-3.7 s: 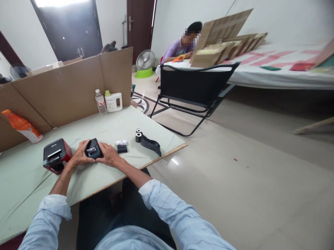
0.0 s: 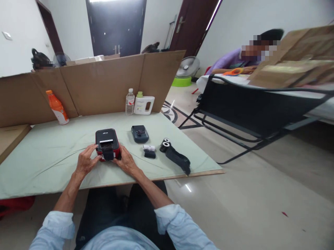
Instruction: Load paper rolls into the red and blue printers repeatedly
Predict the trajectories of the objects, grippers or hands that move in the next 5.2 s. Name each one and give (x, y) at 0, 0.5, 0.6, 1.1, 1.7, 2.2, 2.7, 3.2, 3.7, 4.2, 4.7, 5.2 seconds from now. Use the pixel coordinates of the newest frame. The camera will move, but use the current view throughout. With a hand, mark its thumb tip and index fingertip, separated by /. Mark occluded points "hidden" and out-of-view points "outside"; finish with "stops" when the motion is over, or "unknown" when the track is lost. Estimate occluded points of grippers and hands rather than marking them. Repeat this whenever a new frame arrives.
red and black printer: (108, 144) (108, 143) (108, 145) (108, 143) (108, 143) (106, 143) (109, 137) stops
paper roll with long black tail: hidden hidden hidden (107, 148) (107, 148) (108, 147) (106, 132) (155, 128) (187, 124) (173, 141) (175, 136) (172, 142)
paper roll with long black tail: (164, 147) (164, 147) (164, 147) (164, 147) (164, 147) (164, 147) (164, 147) (164, 147) (164, 147) (164, 147) (165, 138) (168, 137)
left hand: (100, 155)/(99, 145) (100, 154)/(100, 147) (100, 155)/(100, 147) (100, 152)/(102, 137) (101, 145)/(101, 132) (101, 147)/(103, 136) (107, 137)/(103, 139) (164, 154)/(159, 147) (173, 123)/(179, 120) (174, 133)/(175, 133) (162, 140)/(172, 130) (168, 141)/(176, 136)
right hand: (112, 158)/(115, 141) (113, 158)/(115, 142) (113, 158)/(115, 142) (113, 157)/(115, 142) (112, 157)/(116, 141) (112, 145)/(105, 142) (110, 127)/(105, 129) (166, 119)/(160, 128) (221, 130)/(217, 132) (191, 154)/(189, 157) (195, 162)/(190, 157) (193, 167)/(211, 157)

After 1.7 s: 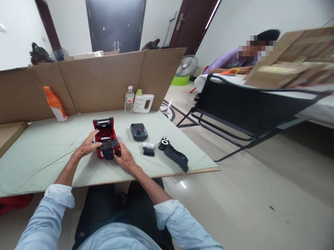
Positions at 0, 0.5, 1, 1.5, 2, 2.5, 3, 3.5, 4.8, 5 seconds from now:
paper roll with long black tail: (106, 146) (107, 146) (105, 131) (155, 126) (185, 122) (171, 140) (173, 134) (170, 140) stops
paper roll with long black tail: (163, 144) (163, 144) (163, 144) (163, 144) (163, 144) (163, 144) (164, 136) (167, 136) (107, 138) (107, 139)
left hand: (100, 143)/(100, 130) (100, 145)/(102, 134) (106, 135)/(102, 137) (164, 153)/(159, 145) (172, 121)/(178, 119) (172, 131)/(174, 132) (160, 139)/(171, 128) (167, 139)/(174, 134) (103, 138)/(106, 135) (103, 139)/(105, 138)
right hand: (111, 155)/(115, 139) (111, 143)/(104, 141) (109, 125)/(105, 127) (167, 117)/(160, 126) (219, 129)/(215, 131) (189, 153)/(186, 156) (192, 160)/(188, 156) (190, 165)/(208, 155) (116, 139)/(113, 140) (114, 137)/(111, 139)

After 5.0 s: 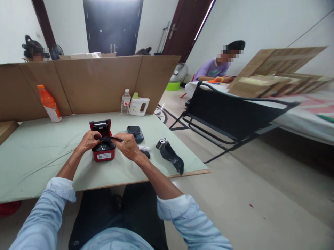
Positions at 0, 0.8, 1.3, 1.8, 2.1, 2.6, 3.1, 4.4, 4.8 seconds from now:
red and black printer: (103, 144) (101, 142) (102, 144) (103, 144) (103, 144) (103, 143) (100, 143) (71, 143) (71, 143)
left hand: (100, 141)/(102, 140) (93, 131)/(90, 120) (95, 154)/(96, 141) (99, 155)/(95, 142) (99, 155)/(96, 142) (102, 156)/(92, 135) (100, 155)/(89, 136) (105, 156)/(104, 146) (134, 141)/(132, 135)
right hand: (111, 139)/(108, 141) (106, 154)/(100, 152) (106, 156)/(101, 152) (106, 155)/(108, 137) (106, 155)/(108, 139) (106, 159)/(111, 141) (103, 158)/(107, 139) (123, 144)/(124, 136) (138, 131)/(138, 133)

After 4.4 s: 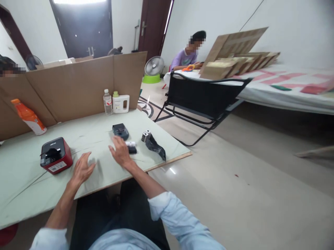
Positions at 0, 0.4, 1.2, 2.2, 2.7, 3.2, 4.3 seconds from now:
small dark blue printer: (120, 131) (120, 131) (97, 150) stops
left hand: (94, 162)/(92, 153) (121, 141)/(119, 135) (95, 158)/(92, 150) (92, 151)/(95, 147) (94, 150)/(96, 148) (96, 155)/(93, 144) (93, 155)/(92, 151)
right hand: (110, 146)/(110, 138) (123, 131)/(124, 133) (99, 158)/(101, 144) (99, 157)/(101, 144) (100, 152)/(98, 143) (100, 153)/(98, 145) (96, 158)/(99, 143)

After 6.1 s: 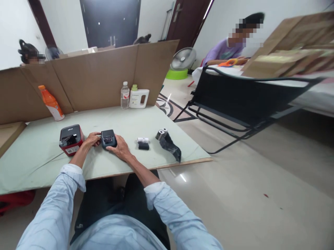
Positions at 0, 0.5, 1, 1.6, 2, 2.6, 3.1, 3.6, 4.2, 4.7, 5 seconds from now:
small paper roll with dark tail: hidden hidden hidden hidden hidden hidden hidden (108, 135) (109, 134) (107, 129) (109, 127)
left hand: (101, 139)/(101, 134) (101, 138)/(101, 133) (102, 138)/(102, 133) (102, 138)/(103, 133) (102, 139)/(103, 133) (102, 138)/(102, 132) (103, 130)/(102, 130) (102, 138)/(106, 131) (106, 134)/(108, 134) (104, 129)/(106, 130) (110, 123)/(109, 126)

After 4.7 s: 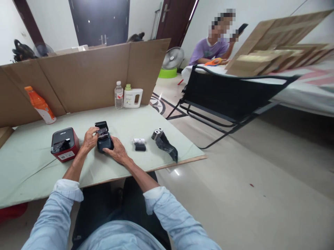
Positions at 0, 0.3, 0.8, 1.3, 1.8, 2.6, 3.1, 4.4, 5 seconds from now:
small paper roll with dark tail: (102, 132) (104, 130) (113, 130) (119, 124) (131, 136) (131, 140) (130, 143) (130, 143) hidden
small white roll with dark flap: (139, 144) (139, 144) (139, 144) (139, 144) (139, 144) (140, 140) (141, 133) (107, 141) (104, 136)
left hand: (99, 133)/(102, 133) (105, 126)/(104, 129) (114, 127)/(110, 130) (118, 128)/(116, 126) (125, 132)/(129, 135) (137, 140)/(136, 137) (135, 133)/(140, 129) (107, 146)/(106, 144) (101, 139)/(101, 139)
right hand: (104, 149)/(108, 136) (103, 147)/(107, 139) (112, 136)/(112, 137) (111, 134)/(112, 136) (110, 138)/(109, 140) (111, 138)/(109, 134) (110, 141)/(109, 143) (108, 138)/(109, 143) (105, 132)/(104, 134)

